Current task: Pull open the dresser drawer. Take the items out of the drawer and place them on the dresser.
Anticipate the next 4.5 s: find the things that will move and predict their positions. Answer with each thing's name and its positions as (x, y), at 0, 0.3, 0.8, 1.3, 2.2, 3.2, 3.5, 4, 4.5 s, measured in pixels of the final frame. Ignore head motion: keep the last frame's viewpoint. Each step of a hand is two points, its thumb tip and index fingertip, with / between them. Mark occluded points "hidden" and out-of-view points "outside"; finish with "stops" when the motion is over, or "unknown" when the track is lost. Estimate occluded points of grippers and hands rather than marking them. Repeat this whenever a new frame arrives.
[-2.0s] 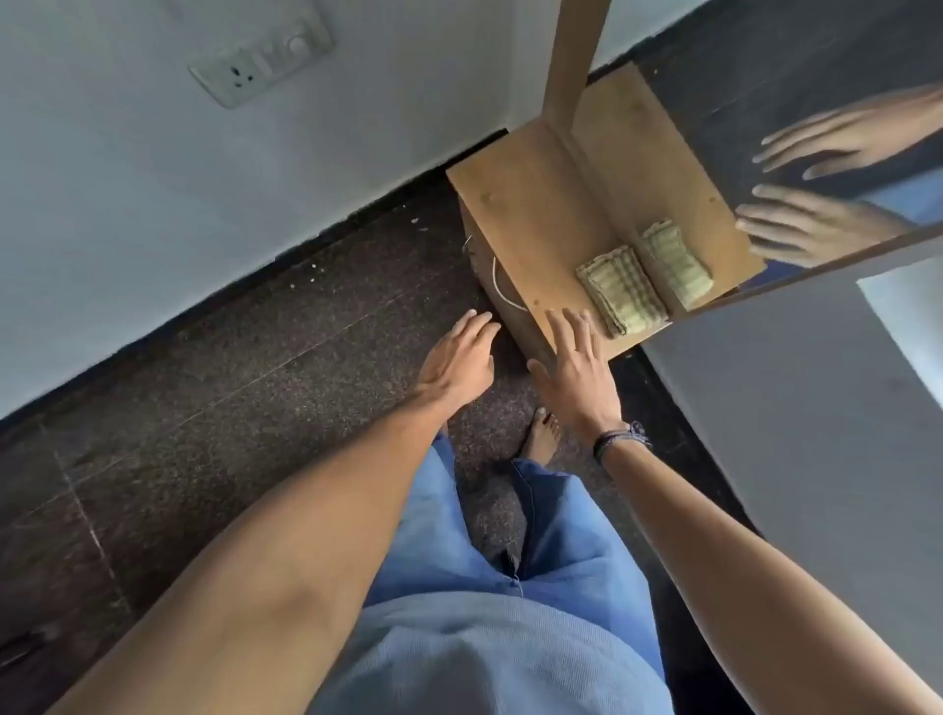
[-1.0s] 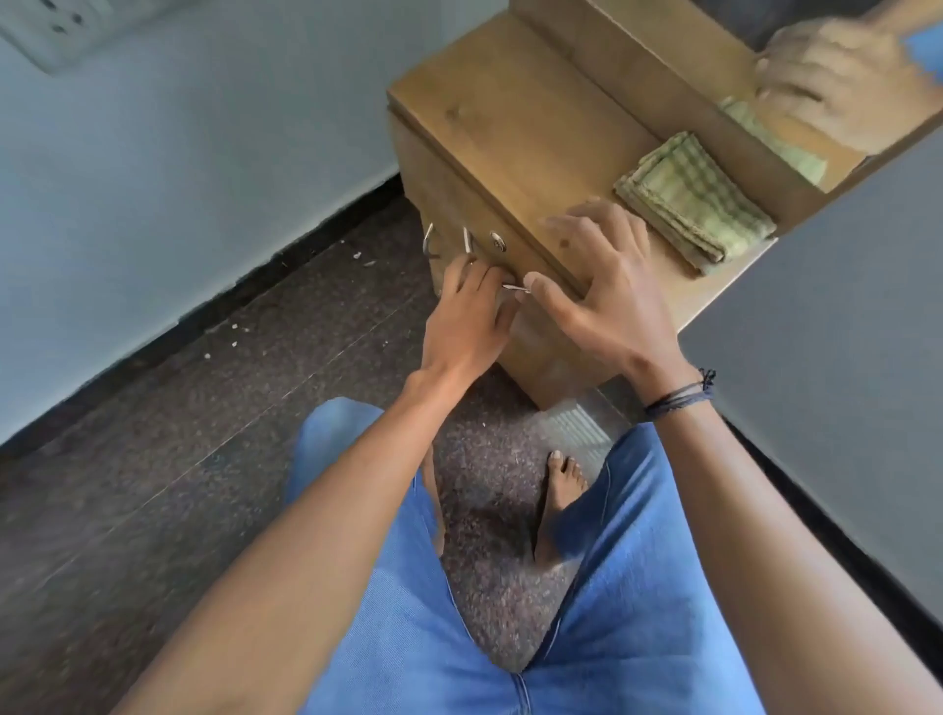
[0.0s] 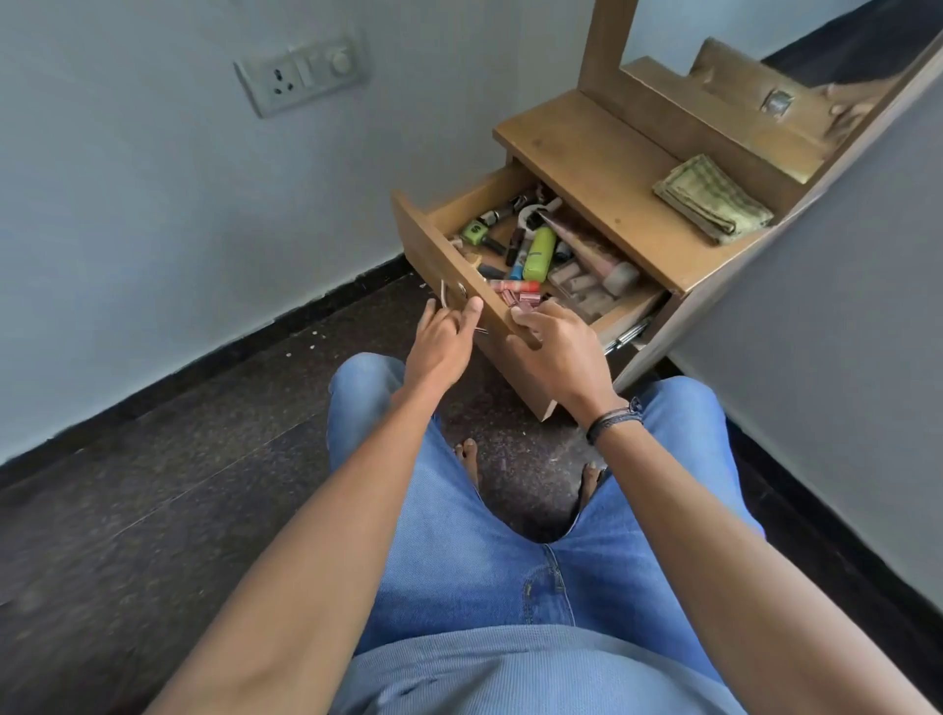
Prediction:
wooden drawer: (519, 277) (502, 290) (502, 294) (505, 295) (501, 286) (512, 292) stops
clear plastic box: (581, 289) (581, 289) (581, 289) (581, 289) (581, 289) (581, 289) (565, 302) (563, 294) (550, 277)
pink lotion tube: (589, 254) (589, 254) (589, 254) (589, 254) (589, 254) (570, 259) (565, 257) (566, 241) (567, 246)
left hand: (472, 302)/(473, 330) (435, 297)/(433, 348) (444, 303)/(433, 349) (448, 307)/(429, 342) (444, 299)/(413, 314) (544, 316)/(531, 295) (544, 305)/(530, 296) (546, 293)/(530, 276) (517, 264)/(520, 251)
right hand: (511, 338)/(511, 317) (482, 361)/(481, 342) (483, 360)/(482, 342) (481, 362)/(482, 342) (478, 364)/(481, 335) (580, 305)/(593, 270) (577, 302)/(589, 268) (576, 299)/(595, 259) (583, 292)/(599, 254)

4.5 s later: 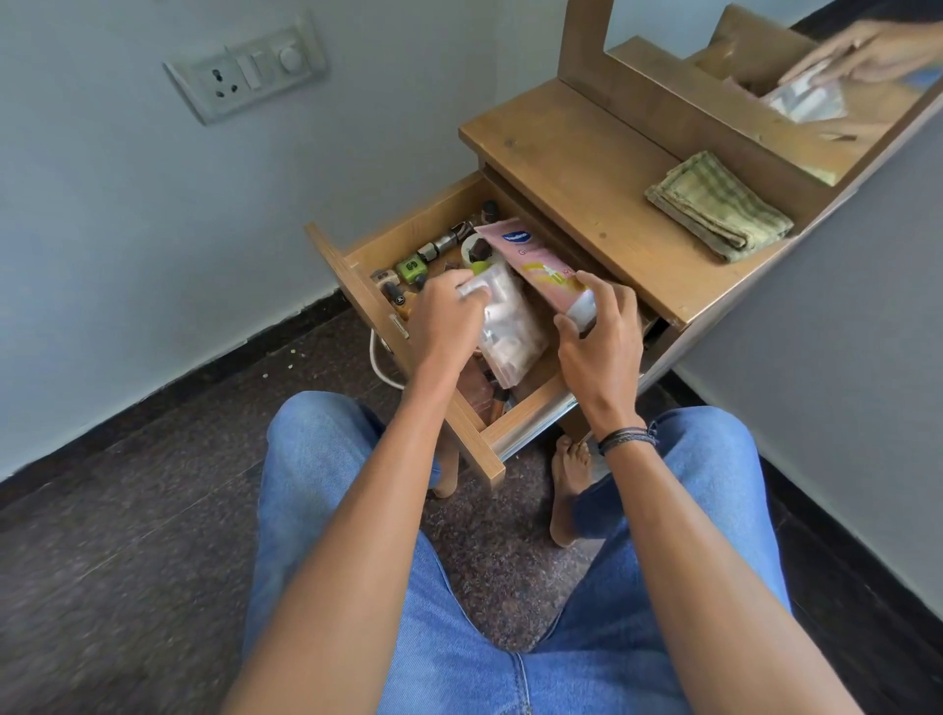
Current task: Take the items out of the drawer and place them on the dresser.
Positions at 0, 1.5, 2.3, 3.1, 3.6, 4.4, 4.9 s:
clear plastic box: (504, 323) (472, 260) (535, 117) (567, 100) (563, 94) (528, 86) (528, 86)
pink lotion tube: (538, 271) hidden (549, 292) (549, 292) (549, 292) (537, 289) (534, 275)
left hand: (481, 291)/(486, 274) (423, 255)/(427, 234) (499, 143)/(482, 120) (538, 135)/(517, 106) (485, 197)/(466, 168) (490, 276)/(479, 251) (453, 276)/(459, 246)
right hand: (564, 320)/(581, 275) (482, 325)/(521, 251) (532, 150)/(585, 112) (568, 148)/(593, 118) (570, 140)/(590, 111) (545, 325)/(560, 279) (537, 319)/(565, 257)

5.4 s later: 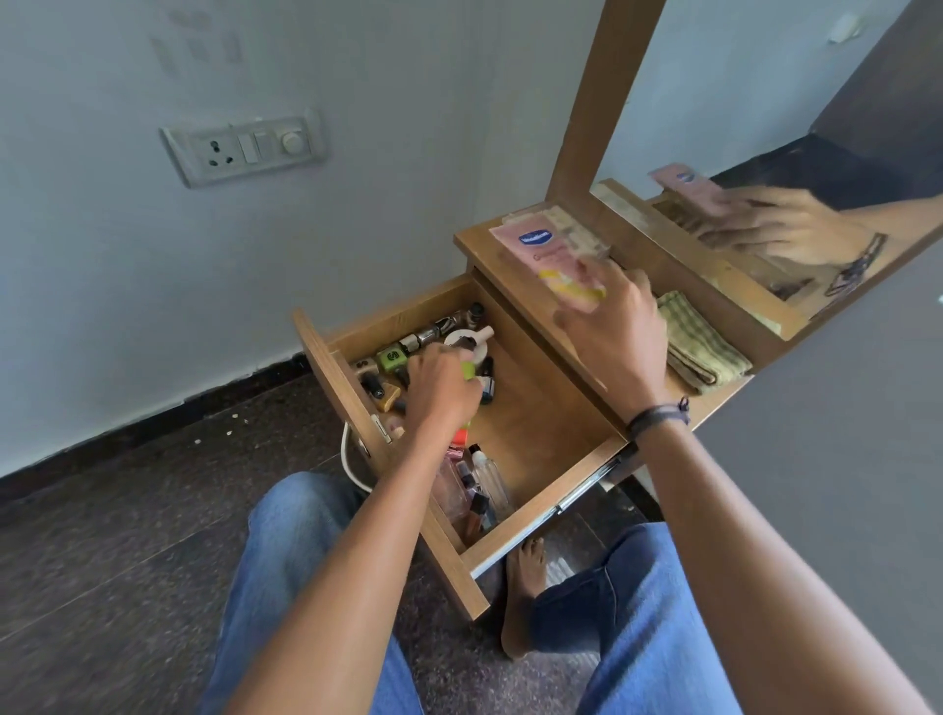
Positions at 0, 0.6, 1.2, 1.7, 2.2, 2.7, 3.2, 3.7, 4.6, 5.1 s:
pink lotion tube: (553, 265) (581, 229) stops
lime green bottle: (469, 372) (469, 372) (469, 372) (469, 372) (469, 372) (465, 379) (474, 388) (480, 395) (493, 387) (500, 378)
left hand: (478, 377)/(472, 349) (491, 379)/(479, 353) (492, 376)/(481, 352) (490, 377)/(479, 353) (471, 390)/(452, 339) (455, 400)/(442, 360) (443, 393)/(460, 393) (457, 403)/(457, 377) (472, 402)/(475, 378) (473, 387)/(459, 376)
right hand: (556, 311)/(585, 256) (584, 261)/(608, 225) (593, 246)/(605, 223) (588, 245)/(603, 215) (548, 305)/(546, 287) (479, 406)/(471, 395) (457, 416)/(482, 388) (470, 407)/(494, 384) (477, 404)/(500, 378) (485, 396)/(511, 365)

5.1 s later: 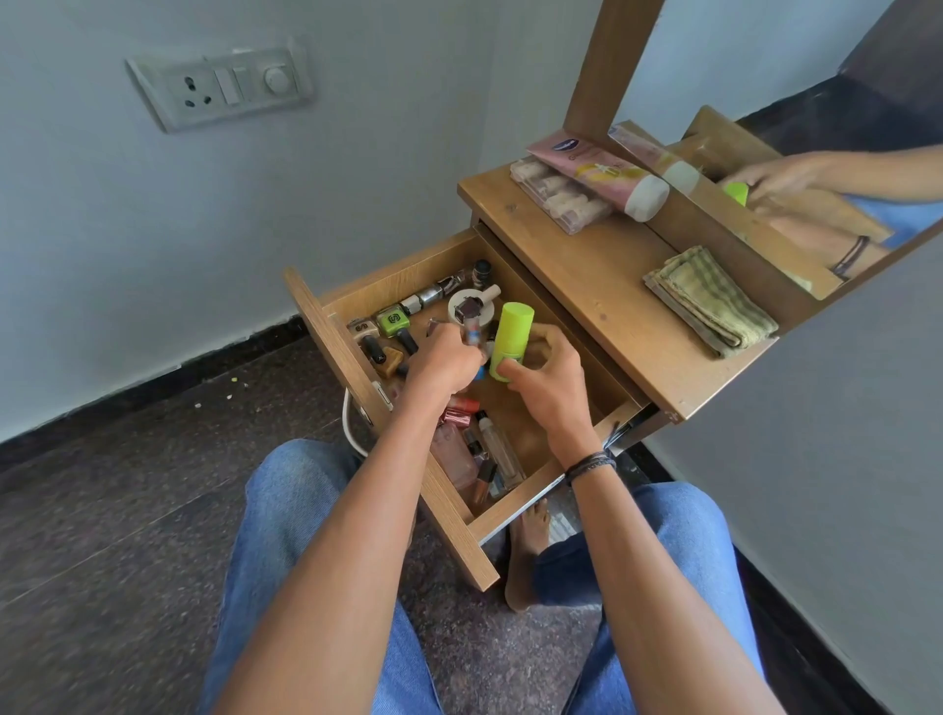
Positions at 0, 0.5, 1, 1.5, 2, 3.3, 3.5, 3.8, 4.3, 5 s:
lime green bottle: (510, 342) (522, 334) (561, 270) (607, 210) stops
dark nail polish with white cap: (477, 302) (477, 302) (477, 302) (477, 302) (477, 302) (474, 308) (475, 320) (498, 336) (527, 344) (519, 361)
slim blue tube: (474, 351) (480, 357) (475, 360) hidden hidden (469, 385) stops
small black bottle with label: (501, 335) (501, 335) (501, 335) (501, 335) (501, 335) (501, 335) (501, 335) (501, 335) (515, 393) (546, 448)
left hand: (481, 351)/(466, 340) (468, 364)/(454, 343) (468, 379)/(459, 351) (470, 381)/(460, 358) (479, 385)/(466, 341) (449, 337)/(433, 305) (443, 344)/(436, 311) (461, 358)/(466, 320) (459, 361)/(465, 335) (447, 340)/(426, 294)
right hand: (494, 361)/(521, 328) (499, 352)/(533, 320) (538, 294)/(574, 267) (587, 231)/(618, 211) (608, 244)/(621, 232) (469, 332)/(463, 302) (470, 337)/(465, 322) (497, 349)/(480, 332) (539, 348)/(525, 336) (469, 328)/(475, 312)

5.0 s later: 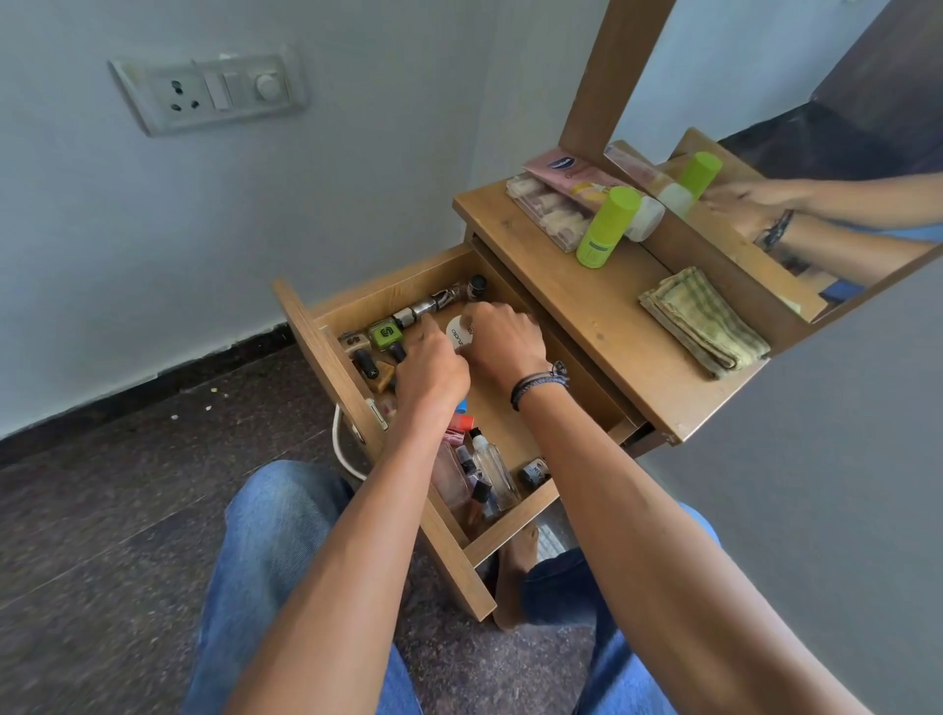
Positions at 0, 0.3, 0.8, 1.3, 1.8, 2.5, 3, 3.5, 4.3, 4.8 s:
round white jar: (463, 333) (468, 333) (523, 309) (633, 279) (637, 258) (635, 250) stops
dark nail polish with white cap: (514, 379) (510, 388) (504, 405) (504, 405) (504, 405) (504, 405) (504, 405) (504, 405) (522, 386) (519, 391)
slim blue tube: (461, 405) (461, 405) (461, 405) (461, 405) (461, 405) (461, 405) (461, 405) (468, 394) (480, 372) (484, 391)
left hand: (441, 355)/(419, 308) (437, 354)/(417, 308) (424, 339)/(432, 309) (452, 345)/(453, 320) (459, 346)/(457, 323) (461, 345)/(457, 324) (463, 380)/(469, 354) (462, 390)/(467, 361) (476, 351)/(470, 337) (456, 389)/(463, 365)
right hand: (463, 343)/(468, 326) (452, 345)/(476, 325) (504, 323)/(527, 294) (617, 288)/(642, 269) (632, 279)/(649, 271) (647, 287)/(636, 280) (649, 289)/(629, 284) (543, 335)/(528, 335) (512, 389)/(513, 377) (507, 402)/(510, 391)

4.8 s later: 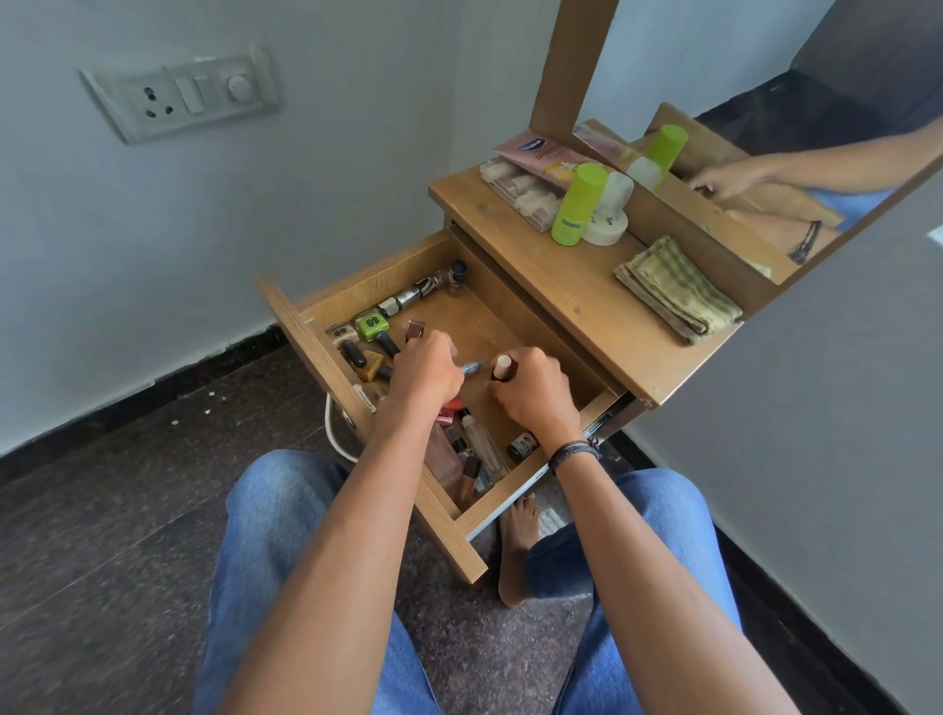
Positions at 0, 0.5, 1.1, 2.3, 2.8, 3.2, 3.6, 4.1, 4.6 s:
dark nail polish with white cap: (502, 369) (514, 352) (506, 355) (499, 360) (487, 375) (496, 372) (511, 309) (496, 173) (493, 174)
dark nail polish with black cap: (414, 333) (414, 333) hidden (463, 363) (472, 365) (481, 369) (494, 308) (485, 178) (479, 170)
left hand: (443, 372)/(449, 349) (442, 363)/(445, 339) (419, 361)/(426, 337) (462, 357)/(462, 349) (483, 368)/(478, 354) (460, 374)/(476, 354) (453, 379)/(458, 349) stops
right hand: (494, 381)/(496, 371) (498, 366)/(508, 337) (492, 368)/(499, 343) (482, 378)/(485, 338) (473, 388)/(488, 386) (471, 380)/(479, 381) (487, 313)/(503, 327) (484, 185)/(495, 188) (471, 187)/(503, 169)

